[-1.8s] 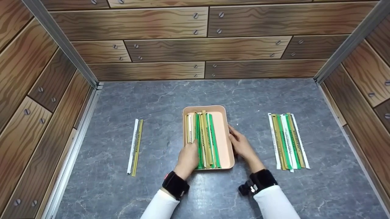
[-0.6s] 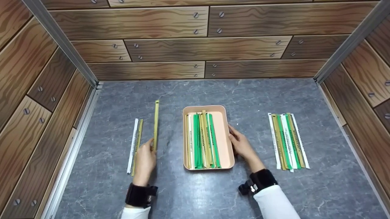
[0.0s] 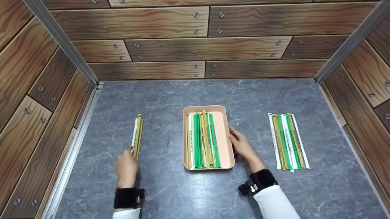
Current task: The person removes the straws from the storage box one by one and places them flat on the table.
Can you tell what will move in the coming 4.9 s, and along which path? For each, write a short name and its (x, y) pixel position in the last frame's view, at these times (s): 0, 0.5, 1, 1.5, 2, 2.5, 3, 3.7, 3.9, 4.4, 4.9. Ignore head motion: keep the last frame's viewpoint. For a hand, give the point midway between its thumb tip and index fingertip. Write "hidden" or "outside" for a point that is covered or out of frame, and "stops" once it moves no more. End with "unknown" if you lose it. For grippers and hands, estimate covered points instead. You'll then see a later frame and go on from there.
green paper-wrapped straw: (199, 141) (199, 141) (199, 141) (199, 141) (199, 141) (198, 135) (196, 134) (196, 134) (197, 133) (180, 126) (139, 131)
left hand: (141, 154) (142, 154) (140, 155) (172, 148) (204, 146) (209, 149) (206, 149) (205, 147) (204, 145) (185, 141) (145, 148)

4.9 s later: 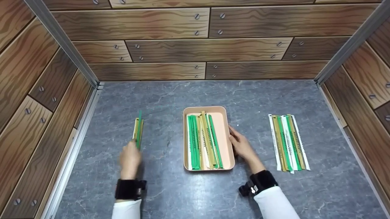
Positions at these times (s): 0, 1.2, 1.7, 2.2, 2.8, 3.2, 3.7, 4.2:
green paper-wrapped straw: (139, 132) (130, 143) stops
green paper-wrapped straw: (194, 142) (194, 142) (194, 142) (194, 142) (194, 142) (193, 133) stops
left hand: (145, 148) (136, 151) (162, 144) (197, 144) (206, 146) (203, 147) stops

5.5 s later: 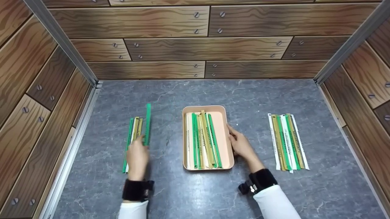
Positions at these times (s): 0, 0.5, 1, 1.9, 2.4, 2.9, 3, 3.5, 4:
green paper-wrapped straw: (147, 125) (126, 138) (125, 143) stops
green paper-wrapped straw: (195, 141) (195, 141) (195, 141) (195, 141) (195, 141) (194, 134) (194, 134) (190, 134) (192, 128)
left hand: (152, 142) (132, 148) (130, 150) (178, 142) (203, 147) (201, 149) (201, 149) (200, 147) (197, 143)

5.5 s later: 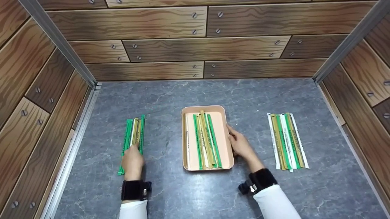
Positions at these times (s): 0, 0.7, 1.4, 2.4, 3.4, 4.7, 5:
gold paper-wrapped straw: hidden hidden (202, 140) (197, 133) (198, 134) (157, 130) (143, 134)
left hand: (145, 149) (144, 154) (196, 141) (211, 151) (205, 154) (157, 149) (146, 152)

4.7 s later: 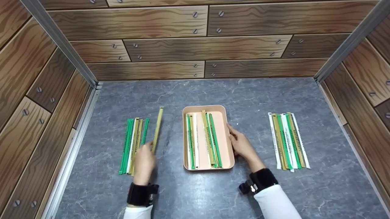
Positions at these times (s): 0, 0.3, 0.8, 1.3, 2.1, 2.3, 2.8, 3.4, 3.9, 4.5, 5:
gold paper-wrapped straw: (157, 130) (144, 134) (140, 142) stops
white paper-wrapped straw: (196, 141) (196, 141) (196, 141) (196, 141) (196, 141) (196, 141) (196, 134) (195, 132) (188, 130) (145, 136) (128, 141)
left hand: (158, 149) (147, 151) (143, 155) (158, 148) (203, 147) (204, 148) (202, 151) (202, 150) (192, 147) (149, 153) (131, 155)

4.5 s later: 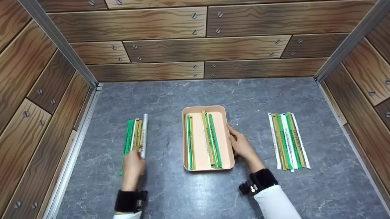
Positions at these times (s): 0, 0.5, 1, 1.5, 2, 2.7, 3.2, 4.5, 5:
white paper-wrapped straw: (144, 137) (128, 142) stops
gold paper-wrapped straw: (208, 137) (208, 137) (208, 137) (208, 137) (208, 137) (207, 136) (203, 130) (170, 119) (142, 124)
left hand: (149, 154) (131, 156) (134, 152) (178, 146) (206, 147) (218, 150) (210, 149) (172, 137) (142, 144)

